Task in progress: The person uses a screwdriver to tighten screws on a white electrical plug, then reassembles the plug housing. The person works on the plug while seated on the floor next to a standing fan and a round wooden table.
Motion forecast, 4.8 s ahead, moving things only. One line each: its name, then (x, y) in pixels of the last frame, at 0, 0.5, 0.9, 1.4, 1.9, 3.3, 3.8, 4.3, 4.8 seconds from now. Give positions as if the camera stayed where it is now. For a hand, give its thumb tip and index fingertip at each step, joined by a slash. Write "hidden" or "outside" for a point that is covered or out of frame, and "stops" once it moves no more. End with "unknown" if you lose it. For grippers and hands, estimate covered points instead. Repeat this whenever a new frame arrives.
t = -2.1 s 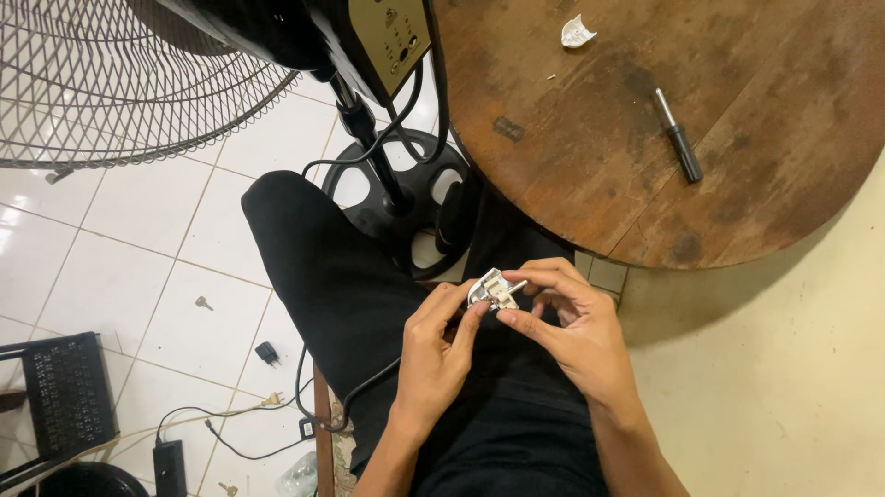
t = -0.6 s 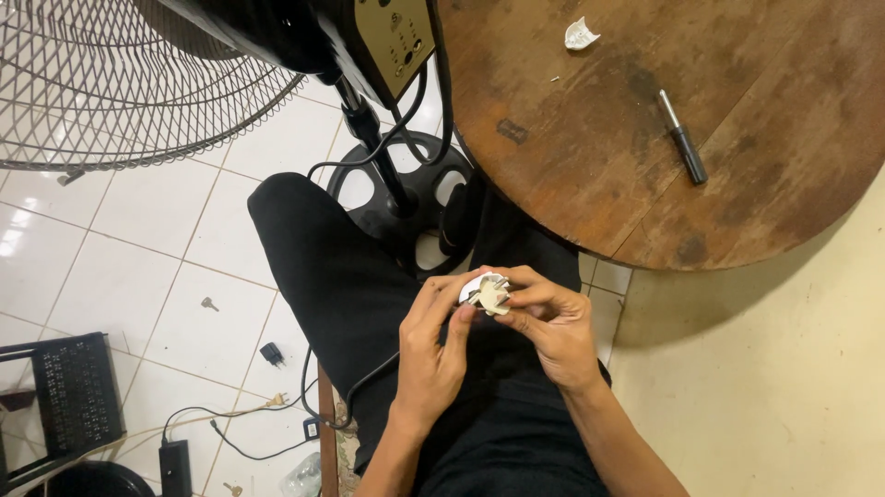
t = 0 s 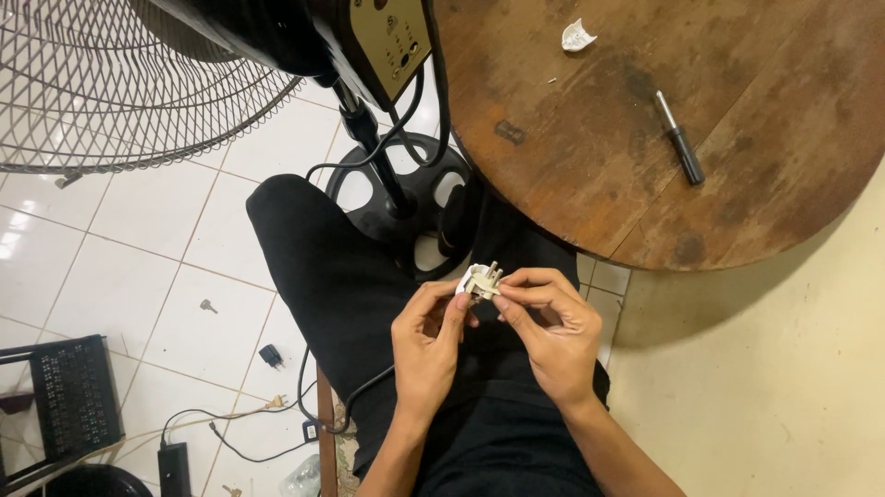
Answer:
white electrical plug: (480, 282) (484, 292) (485, 298) (490, 303) (477, 295) (482, 306) (481, 305) (495, 315) (491, 317)
left hand: (468, 295)/(473, 279) (468, 298)/(488, 284) (466, 297)/(488, 302) (477, 299)/(493, 313) (462, 300)/(488, 292) (470, 303)/(490, 288) (474, 311)/(483, 287) (501, 335)/(493, 292) (497, 342)/(486, 290)
right hand: (501, 302)/(502, 289) (507, 309)/(510, 300) (502, 317)/(509, 309) (510, 309)/(512, 301) (501, 320)/(509, 283) (501, 337)/(494, 299) (501, 332)/(500, 293) (516, 328)/(511, 303) (520, 314)/(514, 303)

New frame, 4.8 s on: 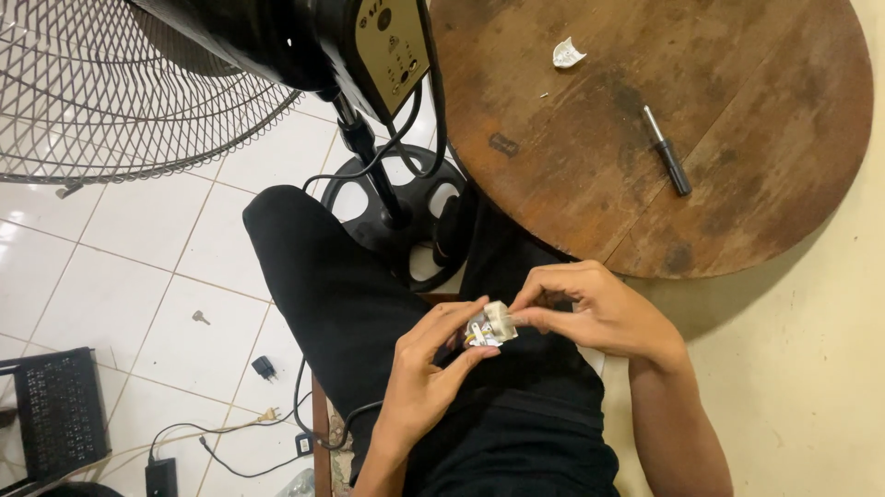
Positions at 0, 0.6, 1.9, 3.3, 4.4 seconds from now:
white electrical plug: (491, 324) (475, 321) (480, 320) (484, 341) (484, 334)
left hand: (497, 350)/(486, 297) (482, 340)/(470, 293) (475, 338)/(466, 308) (478, 348)/(496, 321) (481, 351)/(496, 316)
right hand: (519, 322)/(514, 311) (492, 334)/(485, 299) (490, 340)/(497, 305) (498, 350)/(494, 336) (496, 350)/(492, 321)

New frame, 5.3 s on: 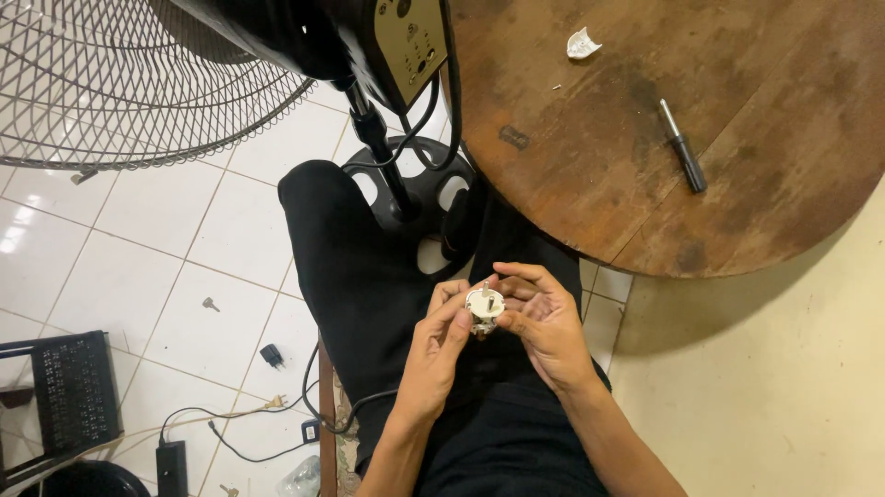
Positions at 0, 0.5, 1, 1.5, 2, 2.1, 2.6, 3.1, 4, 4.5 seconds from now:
white electrical plug: (484, 305) (482, 307) (490, 312) (496, 309) (495, 290) (495, 291) (488, 293) (486, 308) (499, 338) (501, 331)
left hand: (473, 312)/(495, 285) (462, 300)/(471, 274) (479, 296)/(487, 291) (492, 298)/(492, 292) (489, 296)/(489, 274) (490, 294)/(491, 272) (488, 298)/(483, 275) (478, 300)/(487, 290) (499, 355)/(496, 323) (498, 345)/(492, 322)
right hand: (498, 318)/(498, 269) (497, 314)/(492, 283) (507, 312)/(521, 280) (509, 304)/(530, 285) (516, 291)/(518, 271) (511, 292)/(513, 273) (510, 297)/(504, 278) (507, 314)/(503, 288) (508, 357)/(532, 327) (504, 352)/(534, 317)

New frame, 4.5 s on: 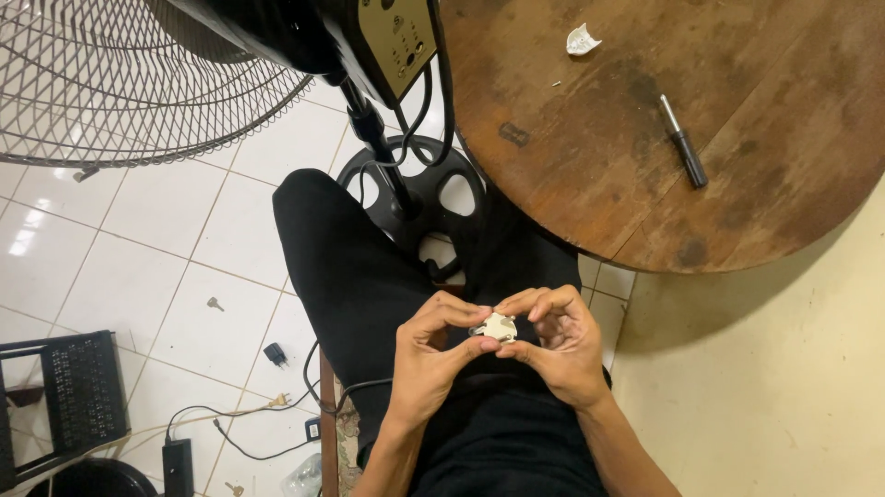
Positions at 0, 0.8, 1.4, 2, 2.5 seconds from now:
white electrical plug: (498, 329) (487, 330) (489, 309) (507, 248) (554, 159)
left hand: (495, 343)/(489, 319) (478, 339)/(478, 314) (479, 314)/(477, 300) (502, 235)/(499, 237) (551, 142)/(550, 147)
right hand: (501, 350)/(531, 315) (501, 352)/(511, 309) (505, 326)/(510, 283) (521, 248)/(510, 233) (572, 150)/(557, 151)

